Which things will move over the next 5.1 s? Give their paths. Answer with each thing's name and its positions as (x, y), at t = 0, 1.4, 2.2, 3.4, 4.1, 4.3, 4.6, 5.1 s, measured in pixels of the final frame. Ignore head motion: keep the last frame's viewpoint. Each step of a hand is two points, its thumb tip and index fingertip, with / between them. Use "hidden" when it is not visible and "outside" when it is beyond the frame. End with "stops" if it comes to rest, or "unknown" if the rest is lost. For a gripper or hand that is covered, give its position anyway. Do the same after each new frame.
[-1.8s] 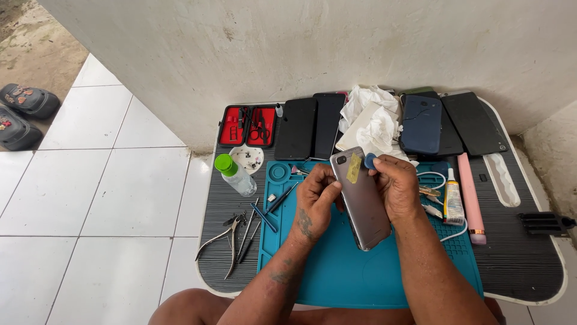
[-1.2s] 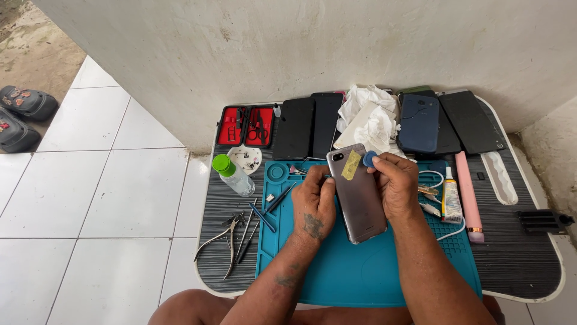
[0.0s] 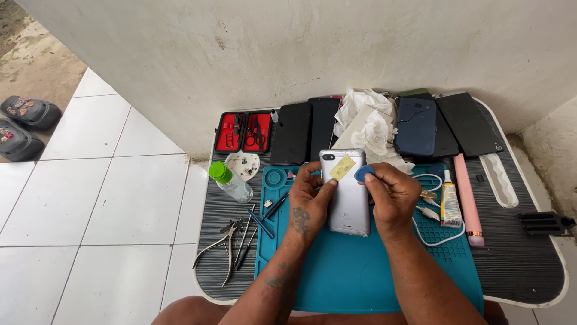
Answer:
silver smartphone with yellow tape: (346, 191) (337, 236) (349, 239) stops
blue plastic pry pick: (364, 173) (365, 159) (363, 160) hidden hidden hidden hidden hidden
left hand: (331, 180)/(326, 166) (330, 215)/(331, 183) (354, 223)/(343, 192) (336, 196)/(334, 178) (332, 194)/(336, 180) (335, 193)/(337, 183) (340, 194)/(338, 184) (340, 193)/(337, 183)
right hand: (367, 173)/(362, 180) (369, 160)/(362, 166) (366, 160)/(359, 167) (366, 177)/(353, 156) (356, 172)/(347, 161) (373, 162)/(363, 151) (392, 160)/(383, 150) (466, 191)/(451, 165)

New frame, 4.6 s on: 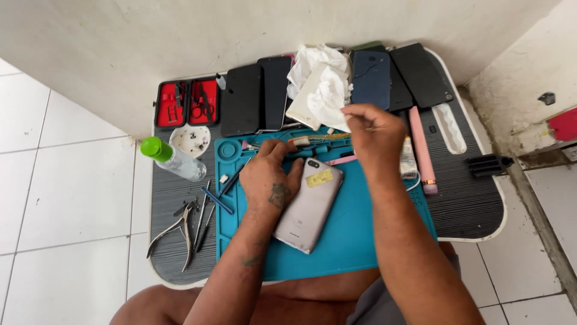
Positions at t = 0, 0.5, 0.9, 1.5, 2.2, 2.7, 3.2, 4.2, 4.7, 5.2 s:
long pink handheld tool: (423, 150) (418, 149) (413, 149) (348, 143) (312, 148) (302, 143) (300, 142) (351, 128) (337, 138) (326, 142)
left hand: (300, 162)/(296, 151) (300, 161)/(296, 151) (296, 163)/(290, 153) (306, 171)/(291, 149) (300, 152)/(315, 147) (293, 146)/(301, 140) (292, 145)/(298, 139) (292, 141)/(295, 144) (305, 157)/(309, 149) (301, 163)/(307, 159)
right hand: (349, 120)/(339, 110) (421, 146)/(407, 122) (410, 129)/(408, 116) (348, 129)/(377, 77) (307, 152)/(304, 136) (291, 148)/(291, 147) (288, 147)/(290, 150) (340, 139)/(337, 120) (329, 147)/(327, 125) (320, 149)/(316, 130)

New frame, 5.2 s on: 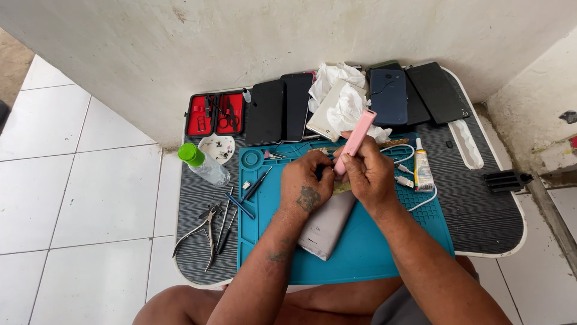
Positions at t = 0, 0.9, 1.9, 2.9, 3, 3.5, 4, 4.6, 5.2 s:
long pink handheld tool: (354, 144) (359, 148) (348, 144) (363, 141) (361, 142) (365, 142) (371, 140) (351, 148) (326, 175)
left hand: (327, 166)/(333, 163) (338, 172)/(333, 169) (320, 164)/(323, 160) (321, 167)/(321, 161) (320, 166)/(321, 161) (320, 165)/(322, 159) (321, 164)/(322, 158) (307, 150)/(316, 151) (290, 145)/(307, 145)
right hand: (347, 152)/(344, 135) (354, 158)/(350, 141) (343, 152)/(338, 136) (359, 152)/(358, 135) (356, 153)/(355, 135) (361, 152)/(360, 133) (367, 149)/(367, 130) (340, 155)/(339, 140) (315, 186)/(309, 170)

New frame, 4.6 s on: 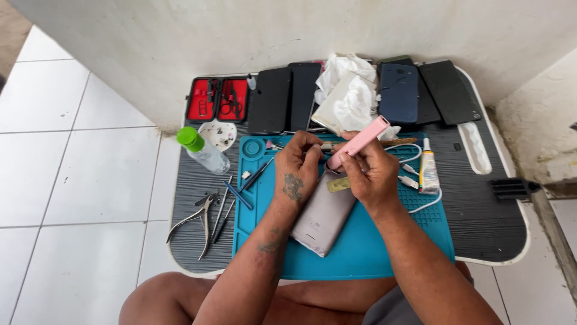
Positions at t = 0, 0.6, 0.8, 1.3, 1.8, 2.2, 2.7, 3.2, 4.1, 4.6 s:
long pink handheld tool: (357, 144) (325, 172) (319, 184) (318, 195) (330, 203) (357, 170) (382, 145) (385, 140) (385, 140) (384, 114)
left hand: (311, 144)/(320, 145) (293, 137)/(312, 138) (293, 136)/(310, 137) (291, 134)/(309, 137) (293, 135)/(310, 139) (294, 135)/(310, 140) (295, 136)/(309, 143) (305, 137)/(311, 146) (339, 161)/(334, 148) (360, 205)/(344, 160)
right hand: (346, 152)/(346, 136) (317, 181)/(312, 164) (312, 193)/(304, 180) (312, 212)/(300, 202) (327, 218)/(317, 209) (351, 183)/(341, 171) (373, 156)/(368, 143) (373, 150)/(371, 135) (381, 139)/(389, 115) (379, 121)/(384, 94)

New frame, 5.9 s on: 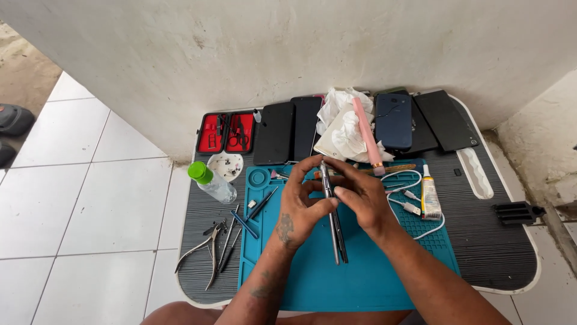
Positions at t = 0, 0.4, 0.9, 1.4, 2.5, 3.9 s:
left hand: (337, 198)/(322, 156) (338, 199)/(328, 165) (337, 193)/(325, 169) (338, 197)/(319, 155) (335, 200)/(327, 158) (323, 189)/(323, 159)
right hand: (334, 190)/(322, 160) (336, 189)/(332, 154) (336, 210)/(328, 154) (335, 212)/(325, 148) (342, 216)/(326, 151) (340, 207)/(319, 152)

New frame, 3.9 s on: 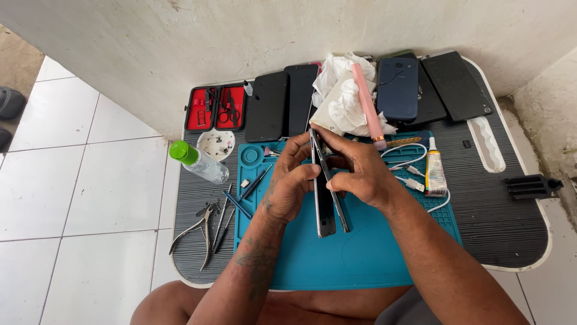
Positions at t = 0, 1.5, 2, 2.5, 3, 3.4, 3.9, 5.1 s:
left hand: (318, 169)/(318, 135) (331, 161)/(320, 134) (328, 164)/(321, 133) (329, 163)/(320, 132) (331, 166)/(320, 133) (334, 168)/(321, 135) stops
right hand: (335, 189)/(312, 128) (350, 181)/(318, 126) (344, 186)/(317, 126) (343, 185)/(315, 123) (344, 187)/(318, 122) (341, 186)/(314, 123) (341, 188)/(316, 120) (347, 189)/(318, 130)

